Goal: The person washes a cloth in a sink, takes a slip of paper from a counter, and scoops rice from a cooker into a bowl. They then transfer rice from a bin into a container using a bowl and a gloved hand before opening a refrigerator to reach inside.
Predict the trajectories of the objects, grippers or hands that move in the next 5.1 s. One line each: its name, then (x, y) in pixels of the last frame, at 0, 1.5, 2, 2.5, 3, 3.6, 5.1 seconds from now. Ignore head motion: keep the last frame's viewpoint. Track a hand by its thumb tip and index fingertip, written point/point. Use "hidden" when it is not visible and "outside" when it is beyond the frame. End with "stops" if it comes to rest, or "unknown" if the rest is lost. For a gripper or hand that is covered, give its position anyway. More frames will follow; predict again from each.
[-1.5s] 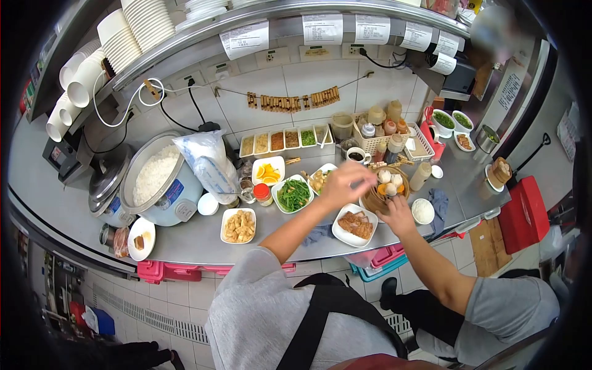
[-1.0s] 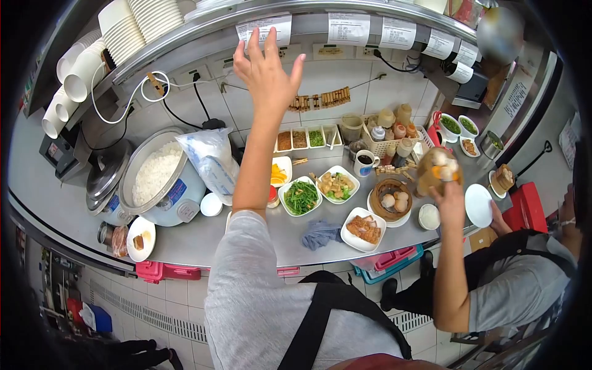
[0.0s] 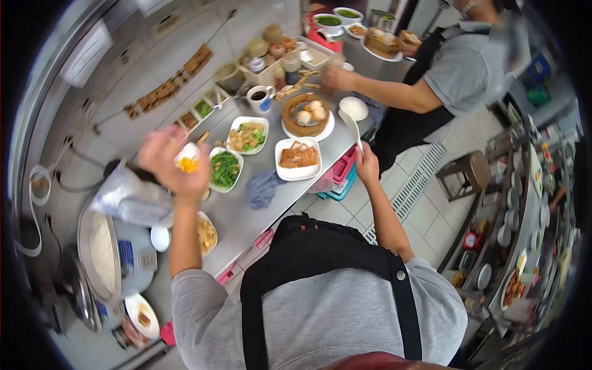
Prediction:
white rice paddle: (352, 128) outside (107, 349) (146, 276) (168, 229) (127, 284) (113, 275)
small white rice bowl: (160, 238) (160, 238) (160, 238) (160, 238) (160, 238) (164, 305) (102, 306)
left hand: (202, 145)/(186, 134) outside (118, 353)/(117, 348) (137, 331)/(137, 328) (160, 324)/(149, 313) (136, 311)/(148, 303) (89, 330)/(87, 316)
right hand: (357, 152)/(359, 148) (212, 357)/(214, 354) (146, 344)/(143, 340) (141, 283)/(145, 281) (171, 246)/(177, 246) (135, 293)/(144, 283) (110, 275)/(115, 265)

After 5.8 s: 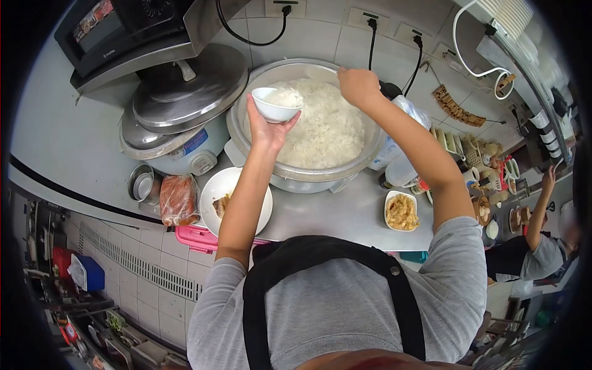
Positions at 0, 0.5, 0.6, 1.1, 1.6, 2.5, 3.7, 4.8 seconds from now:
white rice paddle: (323, 141) (328, 134) (331, 141) (334, 104) (300, 81) (329, 110) (297, 98) (307, 113)
small white rice bowl: (277, 104) (247, 109) (246, 109) (272, 113) (284, 101) (265, 106) (279, 113) (291, 124)
left hand: (249, 95)/(273, 91) (219, 102)/(245, 94) (218, 101)/(244, 95) (248, 97)/(270, 100) (261, 86)/(284, 88) (238, 92)/(263, 91) (259, 92)/(281, 90) (268, 99)/(305, 104)
right hand: (346, 84)/(347, 83) (343, 138)/(353, 137) (344, 145)/(354, 144) (351, 108)/(362, 117) (333, 103)/(331, 97) (345, 107)/(364, 120) (329, 114)/(324, 101) (343, 122)/(323, 115)

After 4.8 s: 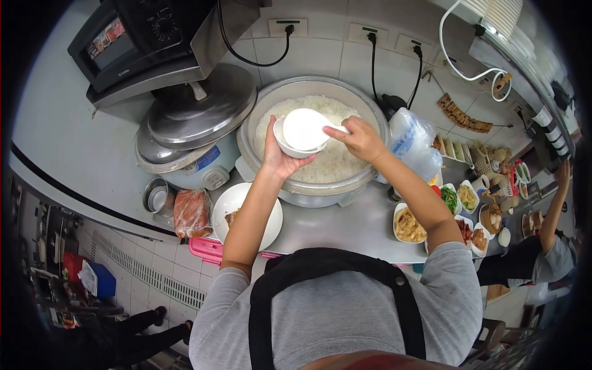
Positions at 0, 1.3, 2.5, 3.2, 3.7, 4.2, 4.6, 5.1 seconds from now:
white rice paddle: (309, 129) (327, 128) (402, 156) (391, 225) (383, 215) (360, 212) (169, 203) hidden
small white rice bowl: (299, 141) (281, 133) (375, 170) (369, 240) (361, 227) stops
left hand: (273, 117)/(308, 121) (250, 137)/(269, 118) (338, 153)/(367, 149) (355, 222)/(371, 227) (345, 214)/(345, 218) (320, 243)/(328, 237) (174, 208)/(186, 209) (176, 109)/(167, 114)
right hand: (345, 137)/(323, 131) (330, 151)/(328, 138) (414, 192)/(421, 174) (384, 239)/(377, 236) (379, 231)/(374, 231) (363, 227)/(358, 227) (263, 235)/(257, 226) (276, 238)/(273, 232)

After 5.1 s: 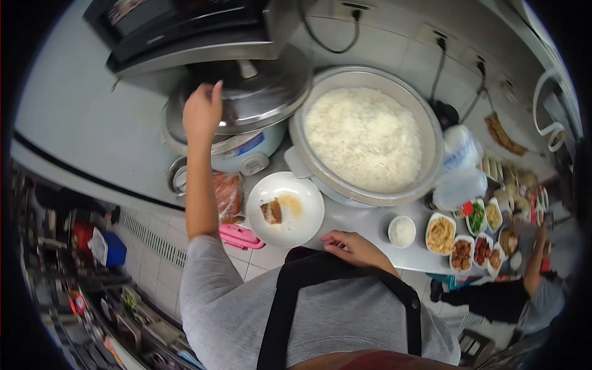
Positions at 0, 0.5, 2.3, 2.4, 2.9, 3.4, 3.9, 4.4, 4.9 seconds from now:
large steel rice cooker lid: (252, 89) (274, 90) hidden hidden hidden hidden hidden hidden hidden
left hand: (222, 88)/(208, 91) (276, 54)/(273, 43) unknown
right hand: (330, 248)/(326, 240) (374, 260)/(373, 252) unknown

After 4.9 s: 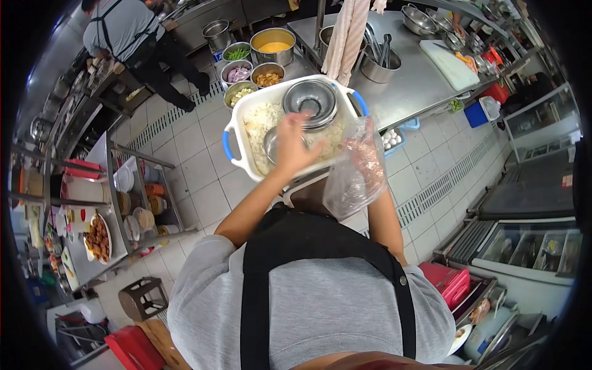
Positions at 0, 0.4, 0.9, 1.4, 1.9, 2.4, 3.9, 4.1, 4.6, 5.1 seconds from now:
clear plastic bag: (356, 171) (322, 136) (314, 108) (314, 88) (302, 104) (251, 166) (288, 137) (282, 138) (269, 142) (255, 105)
steel mixing bowl: (310, 101) (310, 101) (304, 102) (309, 91) (298, 79) (228, 81) (258, 94) (260, 95) (253, 91) (256, 90)
steel mixing bowl: (273, 144) (273, 144) (273, 144) (273, 144) (273, 144) (276, 135) (312, 102) stops
left hand: (326, 143)/(308, 115) (278, 97)/(274, 92) (288, 108)/(280, 99) (287, 99)/(276, 89) (284, 77)/(282, 73) (221, 98)/(228, 100) (240, 114)/(237, 106) (241, 113)/(238, 107) (235, 106)/(234, 104) (241, 103)/(241, 103)
right hand: (351, 135)/(359, 120) (343, 120)/(341, 119) (331, 103)/(339, 100) (326, 85)/(326, 73) (319, 90)/(316, 81) (264, 156)/(265, 144) (298, 130)/(297, 133) (287, 146)/(289, 144) (271, 146)/(280, 134) (263, 103)/(268, 89)

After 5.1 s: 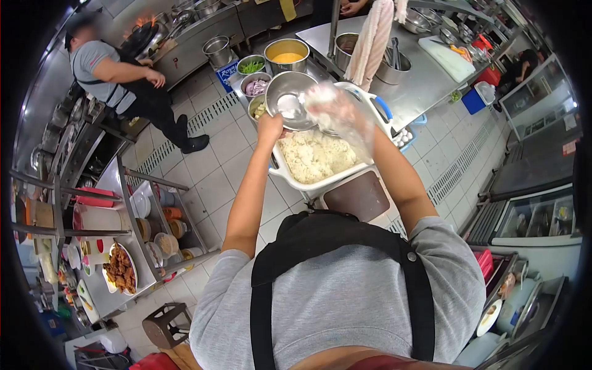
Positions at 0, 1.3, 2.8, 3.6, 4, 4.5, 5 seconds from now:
clear plastic bag: (339, 111) (310, 140) (317, 105) (300, 158) (323, 166) (339, 152) (318, 122)
steel mixing bowl: (291, 100) (288, 109) (297, 111) (277, 108) (288, 112) (291, 113) (309, 134)
left hand: (279, 114)/(276, 114) (275, 125)/(277, 126) (292, 127)/(300, 131) (267, 127)/(273, 126) (277, 130)/(282, 129) (279, 131)/(285, 133) (302, 145)/(307, 142)
right hand: (313, 111)/(312, 98) (302, 144)/(296, 132) (302, 116)/(298, 93) (283, 155)/(278, 151) (316, 172)/(308, 164) (327, 161)/(318, 150) (304, 136)/(295, 110)

